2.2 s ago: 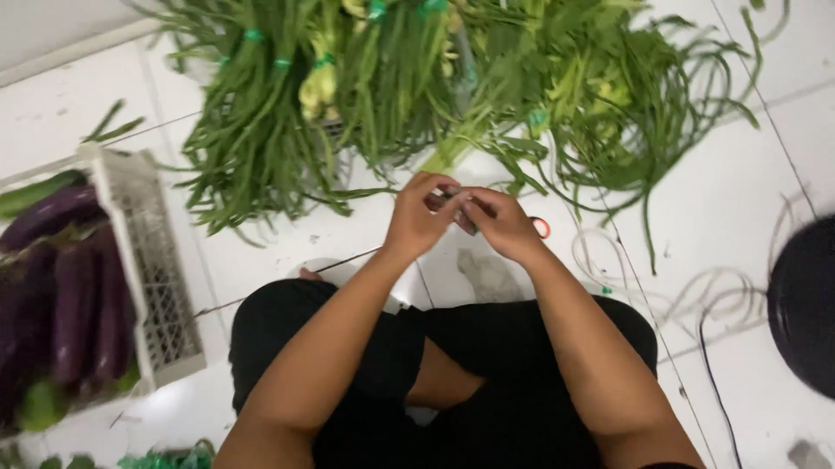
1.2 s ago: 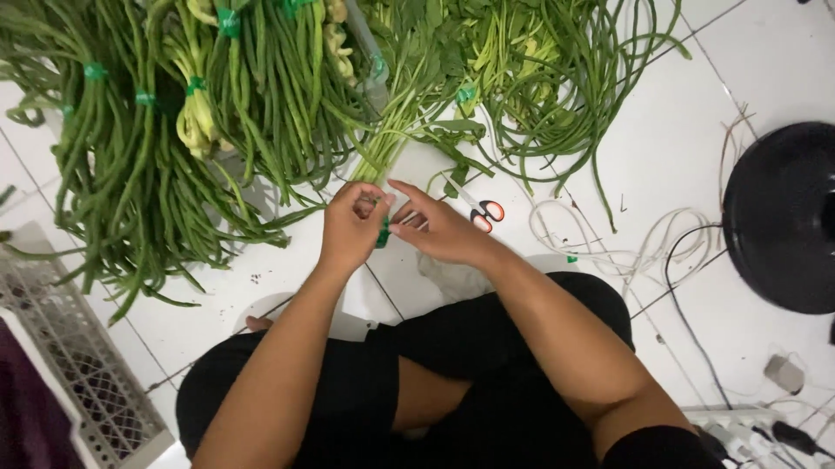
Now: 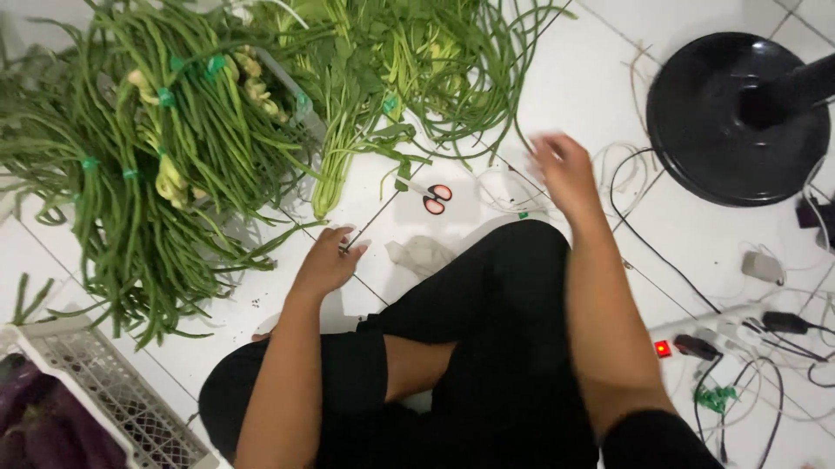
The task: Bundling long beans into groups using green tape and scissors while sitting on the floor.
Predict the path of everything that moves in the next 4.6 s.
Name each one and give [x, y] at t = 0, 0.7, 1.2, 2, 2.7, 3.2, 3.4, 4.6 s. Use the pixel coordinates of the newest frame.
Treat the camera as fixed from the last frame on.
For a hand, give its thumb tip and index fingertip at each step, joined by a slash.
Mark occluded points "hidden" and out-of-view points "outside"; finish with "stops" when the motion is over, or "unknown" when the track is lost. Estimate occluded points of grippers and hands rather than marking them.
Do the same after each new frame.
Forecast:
green tape roll: [344, 245] [351, 269] stops
small bunch of long beans: hidden hidden hidden hidden hidden [541, 139] [537, 142] [437, 210]
left hand: [363, 247]/[351, 232] [367, 309]/[356, 289] [386, 345]/[373, 323] [342, 313]/[335, 290] [270, 351]/[254, 339] [262, 325]/[245, 325] [267, 321]/[253, 324] [370, 309]/[338, 262]
right hand: [535, 142]/[533, 141] [572, 356]/[606, 332] [567, 345]/[601, 335] [569, 356]/[607, 340] [583, 289]/[578, 283] [517, 126]/[530, 128] [521, 138]/[543, 135] [420, 225]/[418, 215]

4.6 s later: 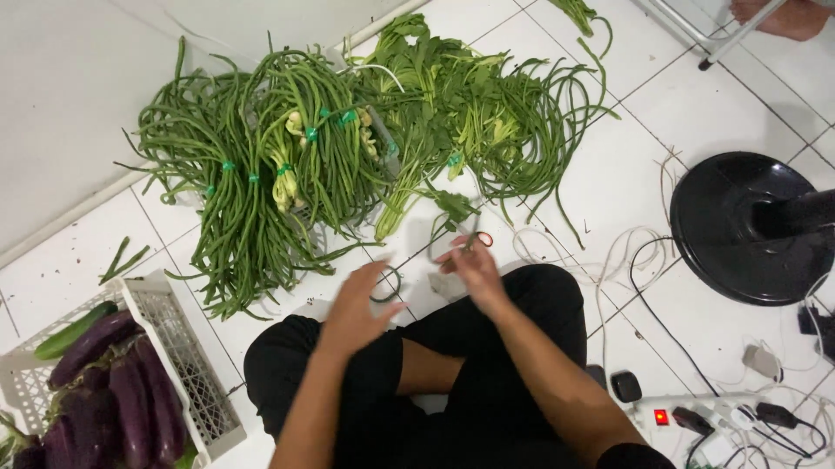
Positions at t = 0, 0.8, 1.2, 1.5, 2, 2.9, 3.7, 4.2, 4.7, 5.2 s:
small bunch of long beans: [471, 240] [461, 247] [415, 223] [416, 241] [417, 243] [401, 234] [415, 252] [414, 241] [400, 235] [415, 231]
left hand: [406, 305]/[387, 263] [425, 265]/[431, 263] [394, 251]/[393, 243] [392, 257]/[392, 256] [392, 258]/[395, 257] [385, 246]/[393, 250] [401, 259]/[412, 272] [394, 256]/[406, 260] [389, 248]/[394, 255] [398, 248]/[401, 258]
right hand: [454, 249]/[453, 242] [489, 194]/[482, 170] [464, 178]/[479, 168] [494, 211]/[500, 204] [504, 202]/[516, 194] [422, 271]/[420, 265] [432, 237]/[426, 224] [421, 239]/[420, 226] [498, 211]/[497, 202] [497, 218]/[500, 216]

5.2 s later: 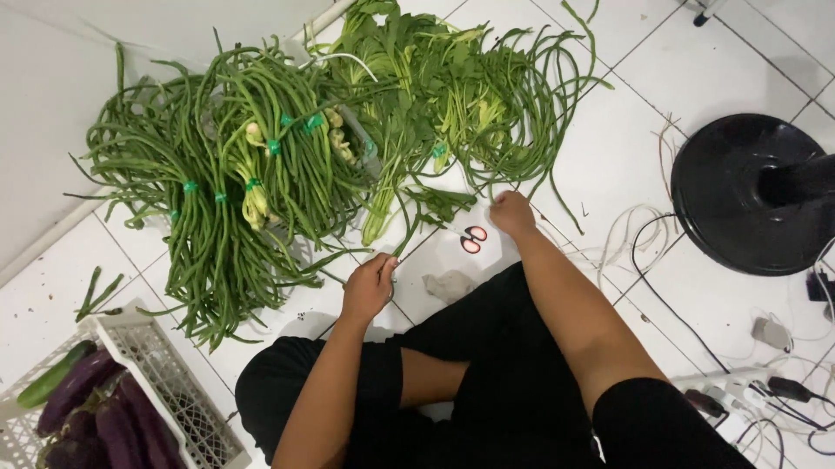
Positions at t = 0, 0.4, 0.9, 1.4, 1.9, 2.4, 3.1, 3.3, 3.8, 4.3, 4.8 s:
small bunch of long beans: [407, 240] [390, 237] [395, 269] [394, 281] [404, 269] [415, 267] [392, 254] [393, 254] [403, 257] [400, 257] [391, 246]
left hand: [391, 260]/[395, 269] [384, 257]/[394, 264] [395, 261]/[405, 276] [410, 290]/[411, 287] [407, 278]/[416, 281] [405, 285]/[412, 269] [391, 261]/[387, 267] [391, 261]/[387, 272] [393, 267]/[395, 275] [394, 265]/[392, 275] [387, 251]/[394, 268]
right hand: [494, 208]/[496, 205] [468, 213]/[465, 212] [390, 336]/[375, 329] [378, 378]/[403, 370] [413, 277]/[409, 297] [445, 215]/[426, 219] [451, 236]/[456, 217] [458, 218]/[453, 215] [454, 205]/[456, 189] [470, 192]/[468, 184] [439, 253]/[431, 234]

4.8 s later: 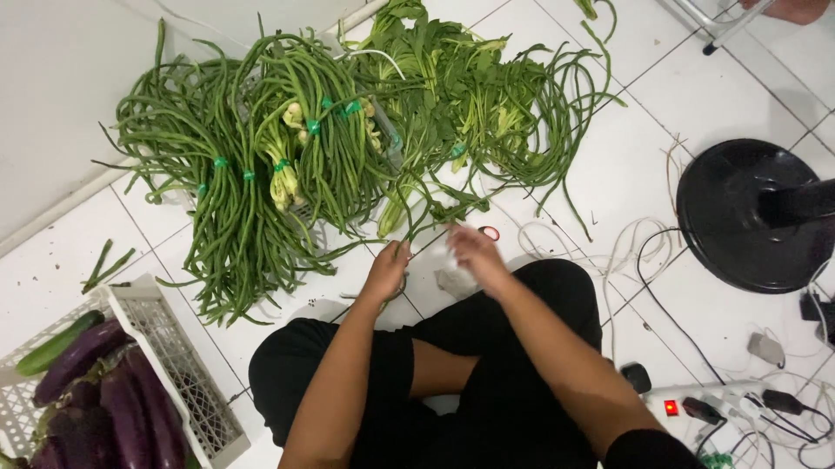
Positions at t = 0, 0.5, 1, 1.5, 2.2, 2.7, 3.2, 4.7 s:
small bunch of long beans: [408, 237] [399, 253] [384, 241] [387, 248] [398, 246] [401, 246] [407, 241] [371, 232]
left hand: [405, 242]/[409, 260] [410, 245]/[415, 256] [386, 248]/[382, 240] [388, 251]/[384, 264] [398, 249]/[394, 259] [399, 248]/[395, 261] [403, 250]/[401, 263] [373, 233]/[369, 243]
right hand: [455, 247]/[448, 229] [392, 334]/[383, 331] [424, 296]/[420, 294] [448, 251]/[445, 250] [462, 191]/[465, 180] [474, 172]/[482, 168] [467, 171]/[470, 176] [413, 295]/[413, 298]

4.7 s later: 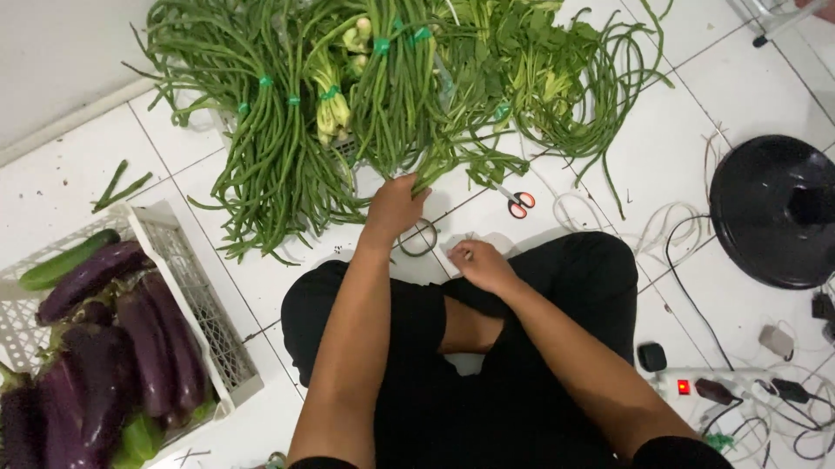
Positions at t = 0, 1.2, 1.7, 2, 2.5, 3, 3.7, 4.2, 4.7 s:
green tape roll: [417, 237] [454, 227] [453, 225] [459, 234] [466, 239] [466, 241] [474, 249] [489, 240] [489, 246]
small bunch of long beans: [423, 186] [442, 198] [441, 199] [447, 204] [452, 214] [453, 214] [458, 209] [478, 217] [470, 211]
left hand: [425, 187]/[419, 198] [450, 211]/[448, 210] [442, 200]/[436, 217] [450, 207]/[442, 223] [461, 225]/[447, 237] [450, 223]/[445, 236] [452, 217]/[450, 207] [459, 233]/[466, 215] [455, 221]/[453, 217]
right hand: [454, 254]/[452, 259] [448, 238]/[456, 224] [449, 236]/[457, 223] [461, 227]/[460, 211] [463, 227]/[463, 224] [461, 226]/[458, 219] [474, 231]/[470, 231] [508, 209]/[503, 214] [488, 219]/[487, 223]

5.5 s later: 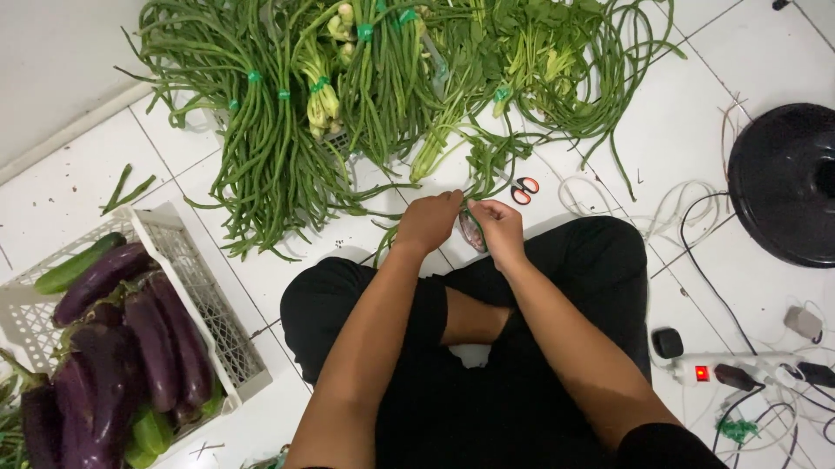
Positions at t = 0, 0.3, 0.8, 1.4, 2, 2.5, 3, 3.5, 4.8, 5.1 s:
green tape roll: [472, 229] [474, 226] [466, 219] [455, 191] [459, 172] [456, 157] [478, 195] [472, 215] [454, 218] [454, 221]
red and black scissors: [519, 188] [519, 188] [519, 188] [519, 188] [519, 188] [519, 188] [519, 188] [519, 188] [538, 191] [513, 197]
small bunch of long beans: [471, 194] [470, 195] [468, 193] [473, 200] [455, 203] [441, 190] [453, 179] [444, 179] [446, 189] [447, 193]
left hand: [448, 208]/[450, 210] [461, 207]/[453, 213] [455, 194]/[452, 208] [459, 202]/[460, 215] [463, 202]/[466, 196] [457, 189]/[448, 195] [448, 183]/[453, 192] [463, 190]/[453, 185] [458, 209]/[449, 192] [457, 213]/[448, 195]
right hand: [473, 203]/[471, 209] [469, 205]/[475, 204] [470, 210]/[473, 201] [475, 209]/[470, 205] [458, 179]/[469, 173] [463, 174]/[469, 167] [485, 209]/[481, 216] [477, 229]/[474, 231] [542, 207]/[555, 189] [524, 209]/[526, 197]

